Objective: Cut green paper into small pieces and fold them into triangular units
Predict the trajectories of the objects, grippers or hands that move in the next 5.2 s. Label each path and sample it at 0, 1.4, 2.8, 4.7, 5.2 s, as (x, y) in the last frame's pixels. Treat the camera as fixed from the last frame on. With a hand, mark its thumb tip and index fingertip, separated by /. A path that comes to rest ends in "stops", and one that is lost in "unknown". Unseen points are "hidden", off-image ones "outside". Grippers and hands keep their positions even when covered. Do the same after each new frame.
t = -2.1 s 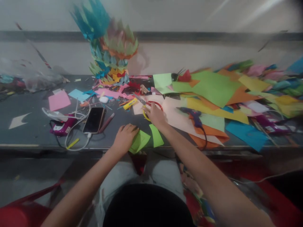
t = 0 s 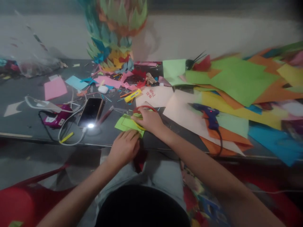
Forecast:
yellow and red handled scissors: (134, 116) (165, 73) (195, 131) hidden (162, 163)
green paper with drawn rectangle: (129, 125) (135, 129) (153, 140) (136, 130) (136, 133)
left hand: (135, 140)/(139, 133) (130, 132)/(123, 123) (144, 142)/(145, 139) (139, 142)/(139, 134) (139, 146)/(139, 137)
right hand: (132, 116)/(137, 111) (156, 81)/(158, 77) (174, 130)/(181, 129) unknown

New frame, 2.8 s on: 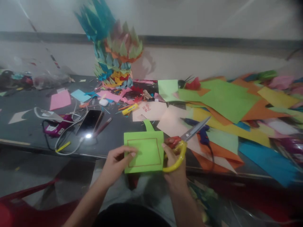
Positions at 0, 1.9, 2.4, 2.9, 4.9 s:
yellow and red handled scissors: (182, 144) hidden (154, 176) hidden hidden
green paper with drawn rectangle: (144, 151) (128, 141) (129, 144) (129, 147) (121, 144)
left hand: (135, 153)/(137, 150) (130, 153)/(131, 145) (130, 156)/(131, 148) (130, 158)/(131, 150) (123, 157)/(124, 148)

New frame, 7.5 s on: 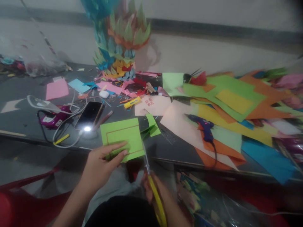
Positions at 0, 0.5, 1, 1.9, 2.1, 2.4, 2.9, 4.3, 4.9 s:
yellow and red handled scissors: (150, 176) (150, 178) (150, 176) (152, 174) (152, 173) (154, 175) (152, 174) (179, 144) (164, 166)
green paper with drawn rectangle: (122, 140) (124, 143) (125, 143) (131, 148) (130, 148) (129, 147) (130, 147) (147, 158) (128, 127)
left hand: (125, 151)/(126, 143) (127, 154)/(127, 146) (128, 154)/(128, 146) (133, 160)/(134, 151) (133, 159)/(134, 151) (132, 159)/(132, 150) (132, 159)/(132, 151) (133, 166)/(140, 163) (131, 143)/(132, 133)
right hand: (147, 168)/(141, 181) (147, 169)/(139, 182) (142, 172)/(137, 176) (152, 168)/(143, 181) (151, 168)/(142, 179) (148, 186)/(142, 178) (145, 184)/(143, 179) (162, 147)/(164, 148) (161, 167)/(148, 163)

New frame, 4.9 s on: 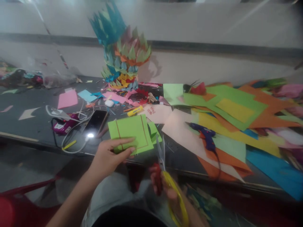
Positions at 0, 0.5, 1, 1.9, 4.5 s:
yellow and red handled scissors: (164, 173) (160, 179) (159, 178) (156, 180) (154, 178)
green paper with drawn rectangle: (131, 135) (137, 140) (137, 141) (133, 142) (135, 151)
left hand: (133, 149)/(134, 141) (139, 154)/(142, 146) (139, 154)/(141, 147) (137, 155)/(138, 147) (139, 166)/(141, 157)
right hand: (161, 174)/(150, 171) (151, 183)/(147, 174) (150, 181)/(147, 176) (154, 170)/(146, 184) (148, 176)/(144, 181)

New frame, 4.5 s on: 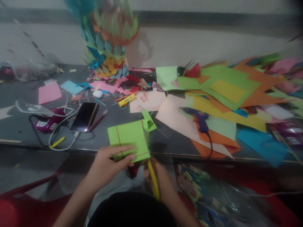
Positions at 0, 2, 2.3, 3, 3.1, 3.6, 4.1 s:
green paper with drawn rectangle: (128, 141) (124, 141) (123, 142) (128, 147) (128, 147) (127, 147) (128, 150)
left hand: (133, 156)/(135, 146) (129, 155)/(131, 146) (129, 155)/(131, 145) (131, 160)/(134, 151) (131, 160)/(134, 151) (130, 161)/(132, 152) (132, 163)/(134, 155)
right hand: (144, 163)/(141, 168) (146, 164)/(144, 178) unknown

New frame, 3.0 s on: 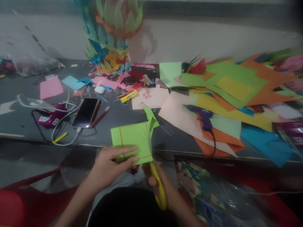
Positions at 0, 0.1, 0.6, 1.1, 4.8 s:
left hand: (134, 157)/(136, 148) (134, 157)/(136, 148) (133, 158)/(135, 148) (135, 160)/(137, 152) (130, 158)/(128, 137)

